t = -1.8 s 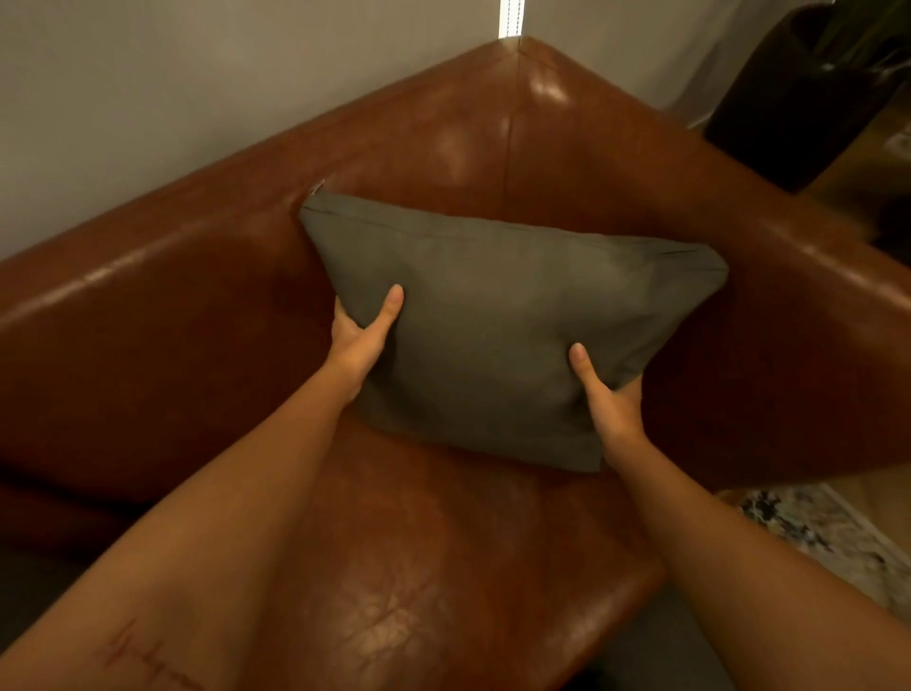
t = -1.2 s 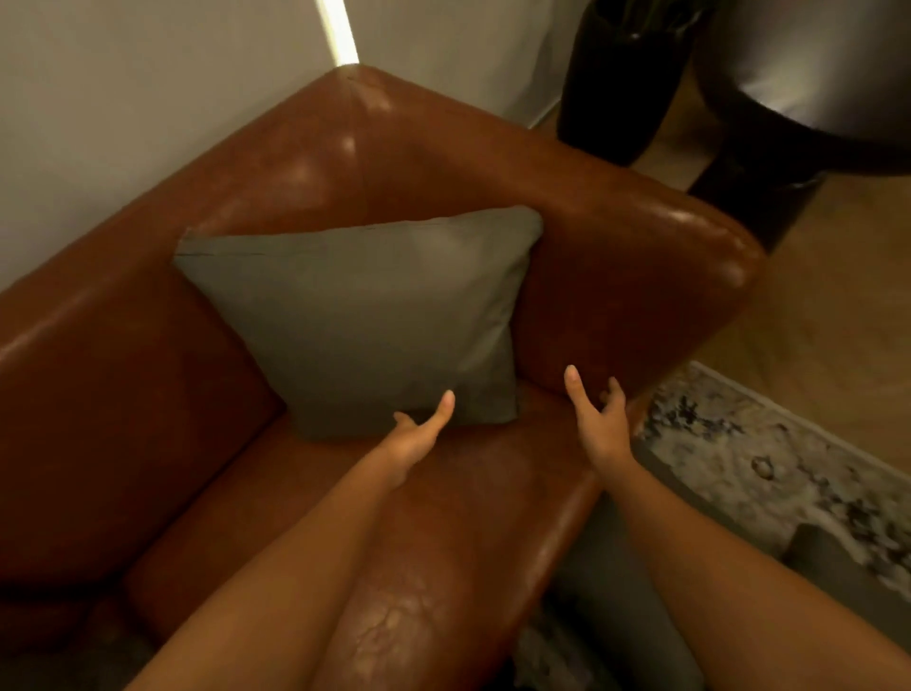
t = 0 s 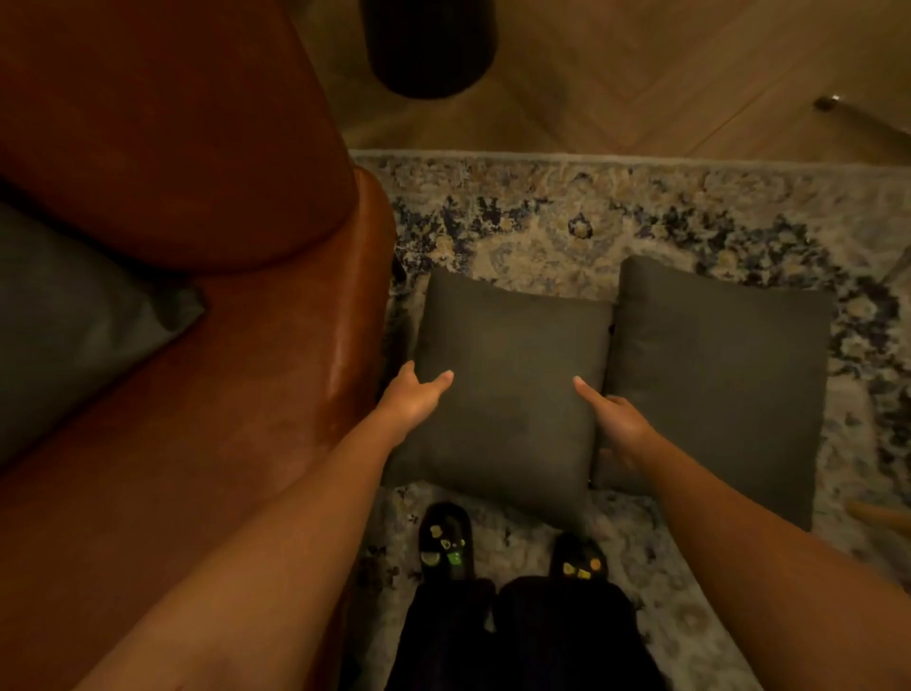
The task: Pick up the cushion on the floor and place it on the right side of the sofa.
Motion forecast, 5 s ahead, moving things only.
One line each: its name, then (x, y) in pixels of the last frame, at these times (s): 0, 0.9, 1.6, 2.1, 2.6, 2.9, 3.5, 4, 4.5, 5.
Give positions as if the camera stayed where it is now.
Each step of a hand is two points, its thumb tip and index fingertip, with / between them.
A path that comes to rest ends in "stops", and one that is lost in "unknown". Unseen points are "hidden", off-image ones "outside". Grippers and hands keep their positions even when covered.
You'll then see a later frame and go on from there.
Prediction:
gray square cushion: (505, 396) (508, 403) (502, 403) (550, 358) (478, 251) (318, 266) (68, 404) (109, 421) (128, 417) (140, 418)
left hand: (448, 366)/(407, 358) (456, 339)/(416, 349) (448, 344)/(417, 360) (461, 313)/(420, 342) (228, 299)/(348, 327) outside/(132, 440) outside outside outside outside
right hand: (568, 370)/(579, 398) (560, 358)/(597, 395) (560, 363)/(595, 381) (644, 292)/(690, 302) outside outside outside outside outside/(57, 256) outside/(84, 289)

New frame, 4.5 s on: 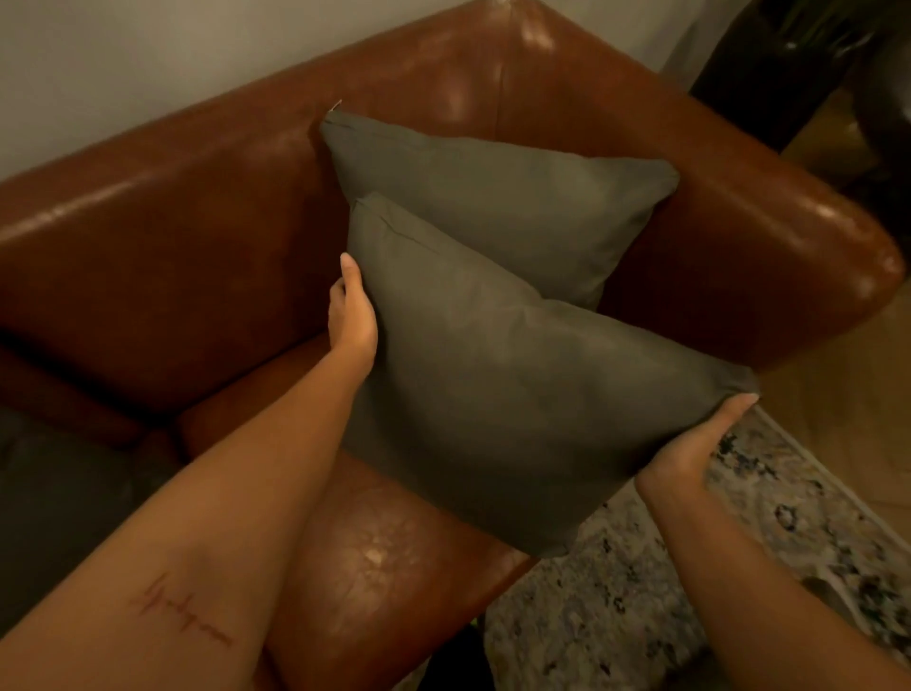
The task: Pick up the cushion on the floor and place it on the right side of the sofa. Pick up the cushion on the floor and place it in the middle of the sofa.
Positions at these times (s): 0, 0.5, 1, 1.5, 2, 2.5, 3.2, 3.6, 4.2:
gray square cushion: (505, 392) (505, 395) (422, 364) (355, 330) (350, 318) (333, 338) (315, 339) stops
left hand: (344, 256)/(349, 272) (340, 270)/(349, 288) (143, 323)/(196, 325) (53, 313)/(142, 324) (69, 261)/(142, 272) (62, 291)/(127, 303) (185, 391)/(178, 418) (428, 349)/(401, 377) (894, 533)/(858, 530)
right hand: (738, 388)/(689, 382) (725, 407)/(681, 399) (629, 288)/(583, 303) (478, 236)/(464, 251) (471, 263)/(455, 270) (425, 258)/(428, 273) (446, 266)/(461, 283) (608, 331)/(609, 340) outside

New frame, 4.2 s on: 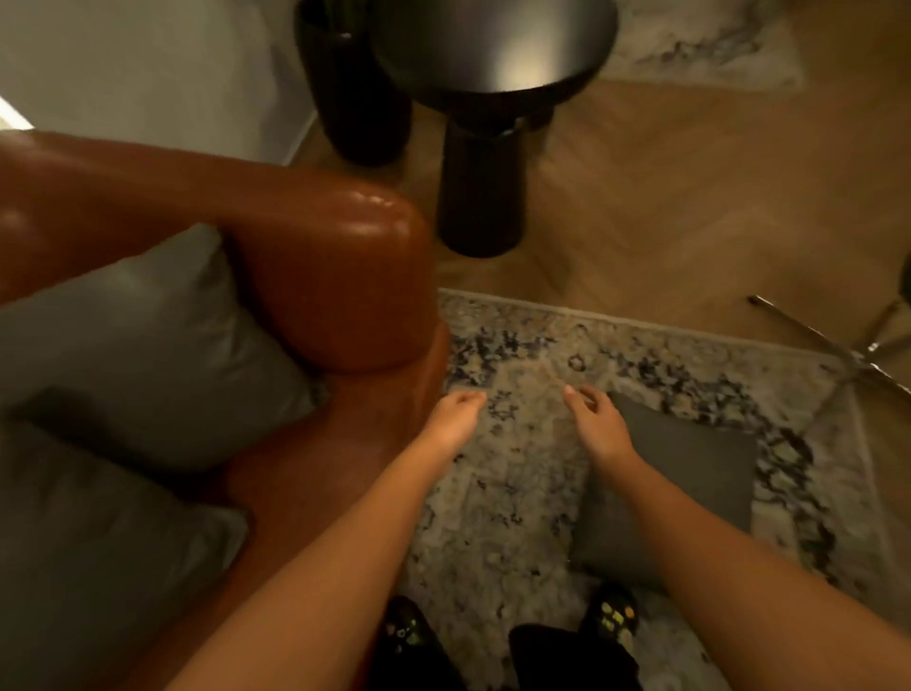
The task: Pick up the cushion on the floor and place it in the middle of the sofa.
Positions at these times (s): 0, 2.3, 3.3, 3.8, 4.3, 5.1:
gray square cushion: (669, 492) (689, 497) (811, 385) (832, 326) (482, 515) outside
left hand: (483, 391)/(485, 397) (719, 439)/(677, 416) (738, 290)/(654, 298) (657, 238)/(538, 289) (144, 479)/(143, 503) unknown
right hand: (566, 383)/(581, 385) (742, 568)/(695, 573) outside/(900, 451) outside (686, 262)/(677, 278) outside

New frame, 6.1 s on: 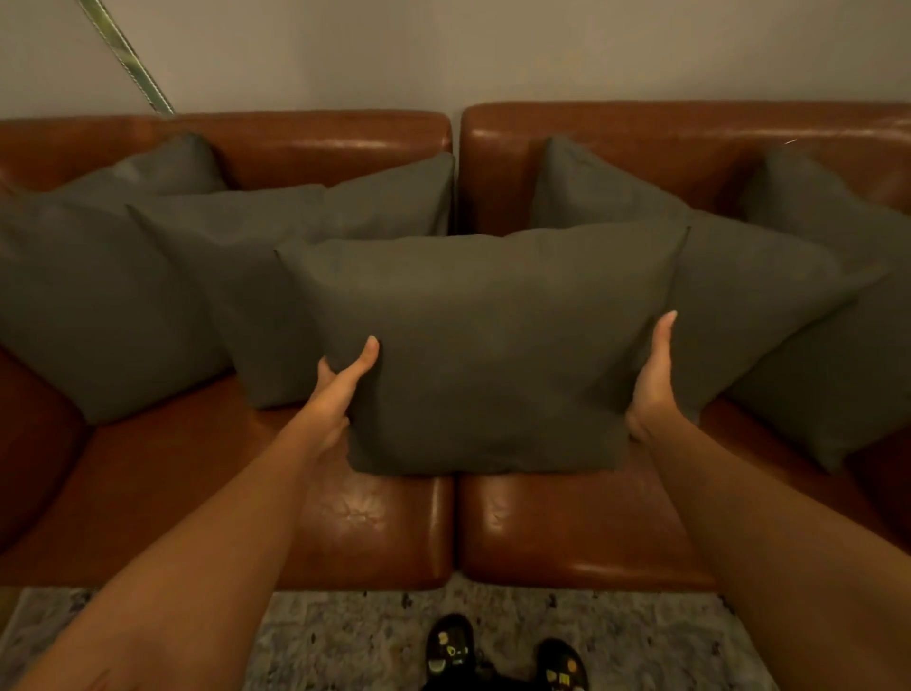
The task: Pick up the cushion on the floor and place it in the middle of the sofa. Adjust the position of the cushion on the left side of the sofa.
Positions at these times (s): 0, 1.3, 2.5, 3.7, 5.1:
gray square cushion: (107, 285) (107, 285) (107, 285) (51, 260) (45, 273)
left hand: (374, 339)/(346, 343) (408, 346)/(357, 342) outside outside outside
right hand: (673, 320)/(637, 329) (582, 329)/(621, 315) outside (77, 159)/(171, 154) (96, 186)/(194, 175)

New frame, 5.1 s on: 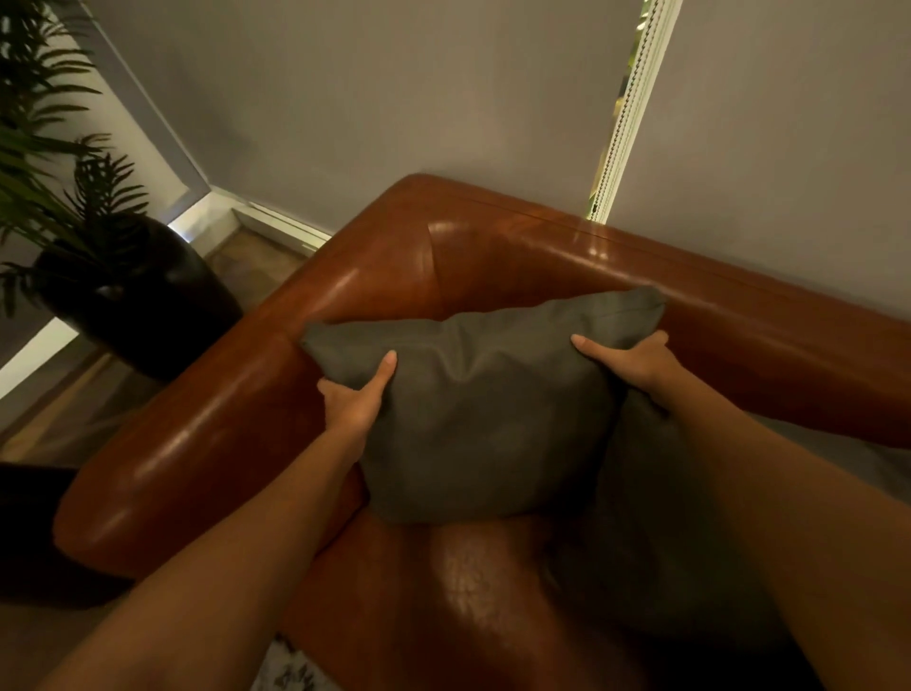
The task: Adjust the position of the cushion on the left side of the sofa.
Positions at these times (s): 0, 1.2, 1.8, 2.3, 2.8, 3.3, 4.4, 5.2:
gray square cushion: (484, 410) (476, 392) (477, 386) (477, 382) (472, 393) stops
gray square cushion: (712, 527) (712, 527) (712, 527) (712, 527) (712, 527) (712, 527) (744, 514) (719, 507)
left hand: (391, 352)/(330, 374) (414, 368)/(354, 353) (389, 375)/(343, 385) (466, 389)/(416, 367) (478, 403)/(433, 374) (597, 384)/(567, 348) (695, 403)/(601, 392) (662, 407)/(585, 413)
right hand: (574, 333)/(652, 332) (566, 363)/(623, 368) (574, 353)/(617, 362) (507, 379)/(572, 366) (520, 399)/(577, 372) (617, 407)/(617, 376) outside outside

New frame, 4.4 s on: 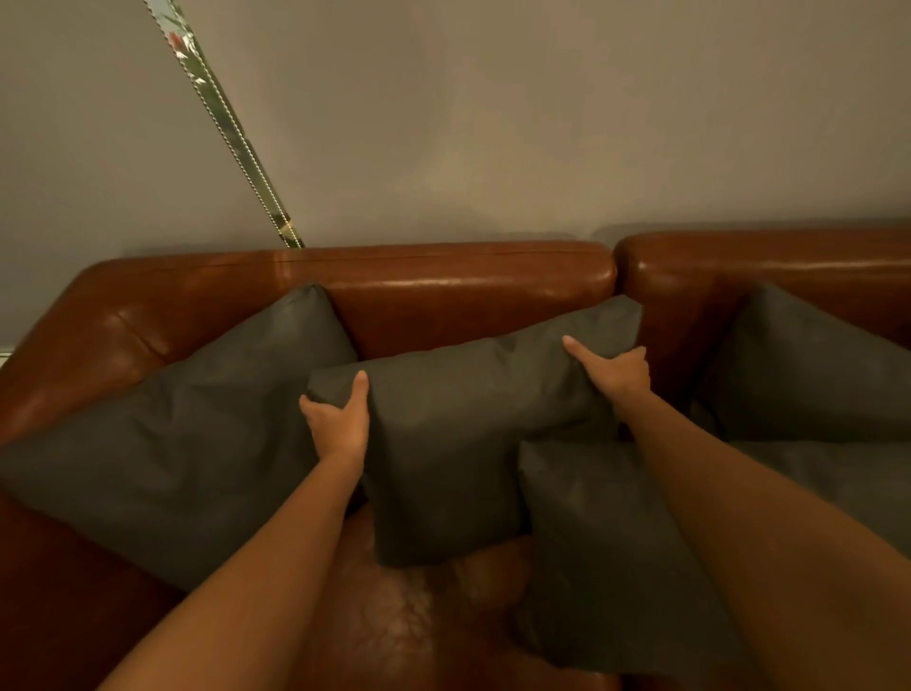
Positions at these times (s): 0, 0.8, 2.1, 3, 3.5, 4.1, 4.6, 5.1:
gray square cushion: (470, 427) (447, 431) (419, 448) (433, 439) (432, 444) (435, 436) (448, 434) (444, 431)
left hand: (360, 370)/(305, 393) (324, 388)/(290, 419) (277, 415)/(192, 431) (426, 482)/(367, 393) (372, 428)/(299, 383) (324, 427)/(266, 457) (336, 431)/(283, 447) (334, 437)/(245, 469)
right hand: (565, 333)/(640, 350) (543, 330)/(600, 345) (477, 353)/(556, 319) (382, 396)/(393, 351) (448, 339)/(481, 306) (477, 349)/(545, 360) (492, 355)/(549, 365) (500, 347)/(578, 351)

